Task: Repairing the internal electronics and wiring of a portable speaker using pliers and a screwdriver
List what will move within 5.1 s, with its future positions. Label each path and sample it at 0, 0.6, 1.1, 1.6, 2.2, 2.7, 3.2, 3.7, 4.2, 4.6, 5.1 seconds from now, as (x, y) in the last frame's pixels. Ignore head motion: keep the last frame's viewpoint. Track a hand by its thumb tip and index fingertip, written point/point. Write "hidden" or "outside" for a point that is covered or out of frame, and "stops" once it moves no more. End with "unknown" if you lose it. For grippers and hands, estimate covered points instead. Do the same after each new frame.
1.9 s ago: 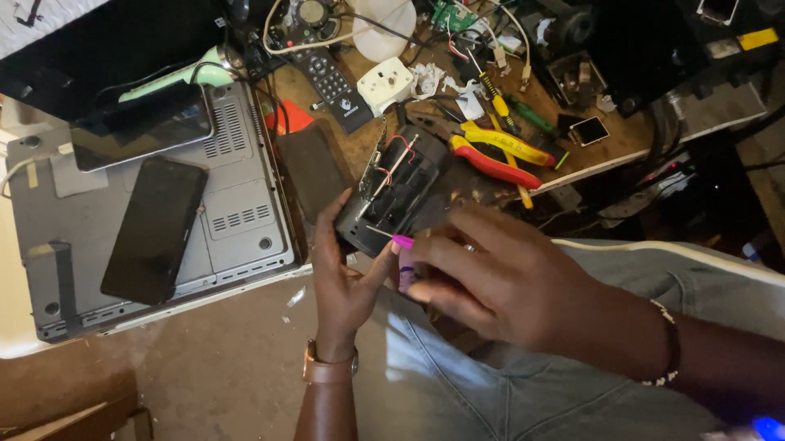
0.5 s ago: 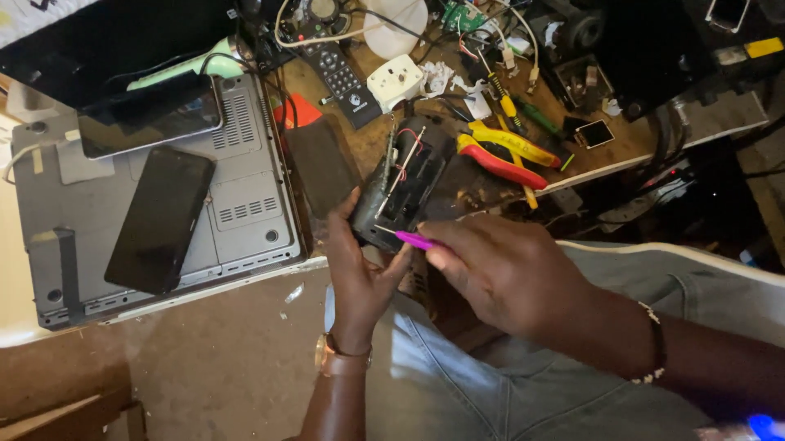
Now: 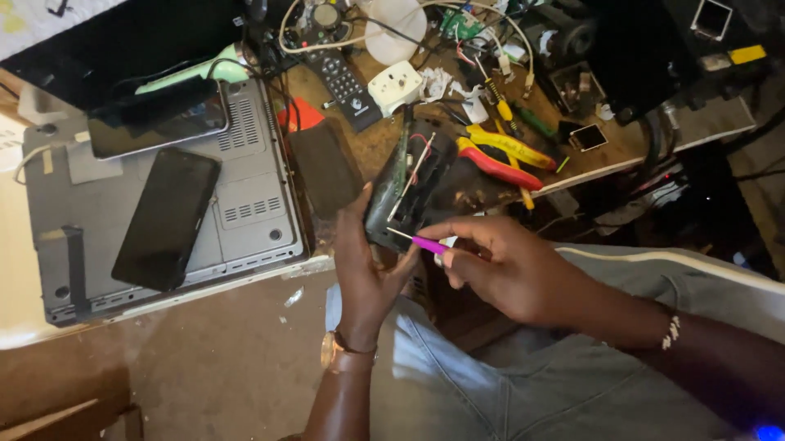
black portable speaker with wired green circuit board: (410, 186) (409, 188) (406, 182) (423, 194) (449, 208) (451, 210) (427, 199) (413, 194) (395, 190) (352, 178) (387, 184)
purple screwdriver with orange cap: (429, 245) (417, 238) (482, 230) (479, 223) (484, 276) (501, 277) (512, 284) (481, 291) (467, 292) (436, 253) (439, 267)
left hand: (419, 240)/(368, 186) (421, 239)/(369, 186) (390, 247)/(350, 204) (418, 258)/(377, 218) (436, 272)/(402, 233) (431, 277)/(402, 233) (408, 261)/(383, 223) (401, 260)/(368, 206) (396, 255)/(359, 225) (378, 233)/(316, 204) (400, 234)/(343, 183)
right hand: (447, 256)/(417, 243) (441, 261)/(417, 241) (510, 257)/(477, 224) (491, 263)/(475, 225) (485, 287)/(473, 276) (509, 294)/(488, 277) (514, 296)/(511, 302) (478, 299)/(471, 292) (463, 308)/(458, 294) (436, 266)/(424, 246) (422, 257)/(411, 253)

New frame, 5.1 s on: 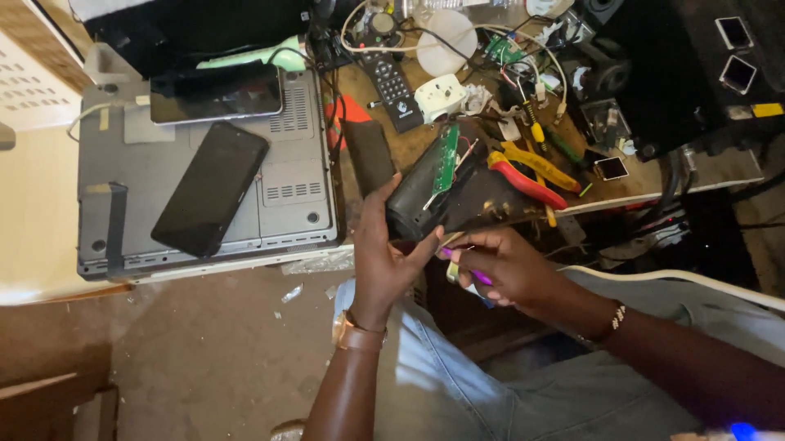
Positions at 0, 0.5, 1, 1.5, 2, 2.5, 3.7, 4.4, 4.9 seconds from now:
black portable speaker with wired green circuit board: (435, 181) (420, 175) (424, 171) (420, 174) (420, 172) (418, 167) (418, 163) (420, 173) (443, 192)
purple screwdriver with orange cap: (469, 267) (466, 250) (449, 241) (441, 247) (445, 245) (429, 235) (439, 238) (551, 152) (545, 171)
left hand: (441, 229)/(395, 175) (431, 217)/(380, 175) (443, 204)/(385, 162) (433, 198)/(390, 170) (429, 194)/(388, 170) (423, 192)/(385, 168) (424, 186)/(384, 165) (390, 197)/(379, 183) (406, 215)/(380, 173)
right hand: (455, 255)/(442, 252) (464, 250)/(447, 237) (455, 244)/(442, 238) (448, 252)/(432, 248) (434, 248)/(432, 241) (437, 255)/(435, 240) (449, 256)/(451, 250) (560, 174)/(543, 156) (521, 188)/(513, 148)

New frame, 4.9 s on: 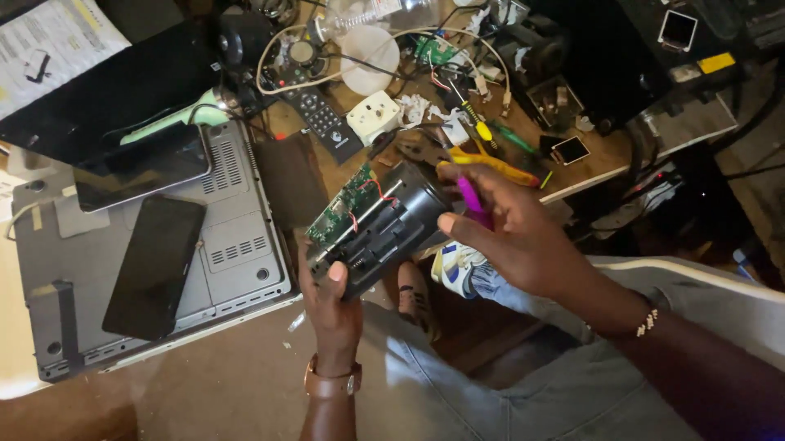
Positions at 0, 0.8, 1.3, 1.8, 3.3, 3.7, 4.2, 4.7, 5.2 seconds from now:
black portable speaker with wired green circuit board: (380, 228) (412, 241) (386, 284) (398, 289) (395, 291) (399, 290) (348, 254) (343, 266) (347, 265)
purple screwdriver with orange cap: (469, 196) (488, 178) (452, 204) (433, 219) (444, 284) (447, 280) (503, 221) (419, 304) (413, 301)
left hand: (338, 266)/(316, 218) (368, 287)/(373, 240) (377, 285)/(339, 226) (423, 314)/(343, 208) (403, 295)/(367, 234) (413, 293)/(371, 234) (378, 268)/(357, 219) (297, 272)/(360, 228) (300, 267)/(362, 232)
right hand: (442, 223)/(435, 174) (453, 200)/(440, 178) (428, 226)/(418, 212) (422, 237)/(397, 215) (401, 307)/(379, 249) (405, 288)/(382, 252) (471, 244)/(434, 176) (388, 321)/(375, 253) (385, 316)/(383, 257)

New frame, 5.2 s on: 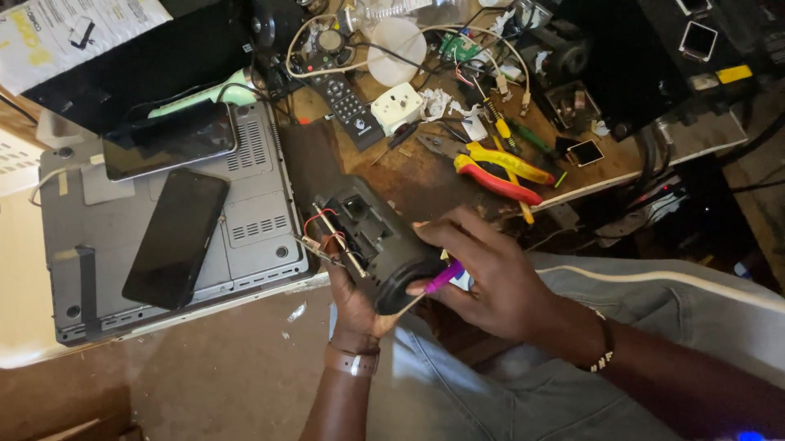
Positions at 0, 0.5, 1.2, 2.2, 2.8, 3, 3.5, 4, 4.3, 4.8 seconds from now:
black portable speaker with wired green circuit board: (377, 243) (369, 236) (402, 227) (404, 226) (401, 230) (403, 229) (401, 227) (419, 225) (422, 230) (418, 221)
purple screwdriver with orange cap: (442, 278) (443, 283) (486, 216) (479, 226) (478, 232) (481, 230) (481, 235) (479, 218) (477, 217) (485, 213)
left hand: (328, 242)/(389, 213) (342, 243)/(378, 213) (358, 244)/(351, 220) (362, 237)/(329, 207) (361, 238)/(332, 209) (362, 235)/(332, 204) (356, 241)/(328, 202) (368, 242)/(360, 192) (367, 242)/(373, 198) (351, 236)/(356, 194)
right hand: (414, 291)/(414, 234) (411, 324)/(406, 217) (461, 231)/(454, 199) (431, 244)/(434, 204) (435, 247)/(430, 212) (435, 245)/(429, 211) (437, 248)/(431, 204) (460, 240)/(447, 178) (460, 240)/(459, 180) (462, 236)/(464, 181)

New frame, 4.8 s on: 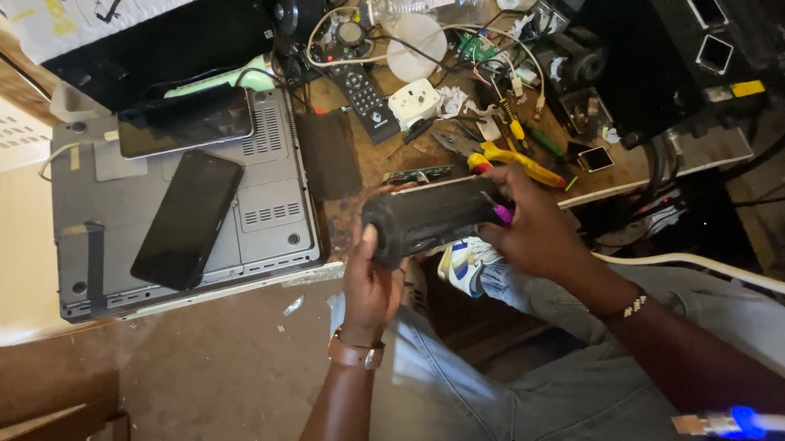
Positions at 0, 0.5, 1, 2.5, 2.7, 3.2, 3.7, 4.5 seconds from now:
black portable speaker with wired green circuit board: (435, 218) (381, 238) (419, 239) (397, 228) (395, 230) (403, 247) (397, 209) (392, 195)
purple screwdriver with orange cap: (502, 213) (528, 248) (524, 255) (467, 273) (487, 255) (495, 244) (502, 222) (444, 277)
left hand: (369, 229)/(375, 187) (332, 246)/(354, 215) (336, 226)/(388, 199) (399, 247)/(383, 198) (399, 255)/(385, 202) (398, 281)/(391, 253) (393, 236)/(375, 215) (381, 204)/(387, 192)
right hand: (478, 235)/(482, 181) (466, 251)/(442, 202) (463, 259)/(459, 212) (438, 302)/(446, 207) (453, 284)/(463, 194) (450, 255)/(439, 214) (467, 223)/(456, 216) (441, 251)/(436, 250)

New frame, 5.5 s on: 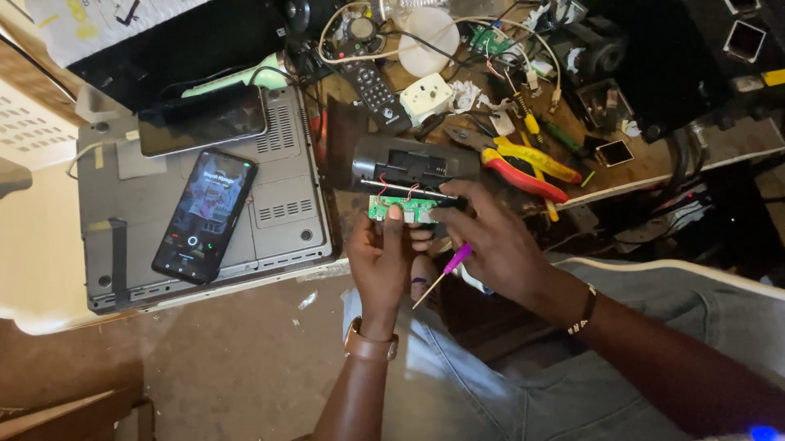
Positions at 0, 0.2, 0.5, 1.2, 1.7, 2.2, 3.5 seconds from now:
purple screwdriver with orange cap: (454, 261) (454, 262) (532, 146) (503, 116) stops
left hand: (393, 209)/(399, 217) (386, 209)/(395, 212) (412, 220)/(349, 201) (465, 245)/(431, 185) (465, 243)/(433, 182) (467, 243)/(436, 181) (465, 243)/(443, 180)
right hand: (462, 238)/(435, 210) (459, 243)/(430, 216) (509, 174)/(521, 143) (478, 196)/(477, 134) (484, 191)/(478, 130) (483, 193)/(476, 131) (485, 194)/(478, 136)

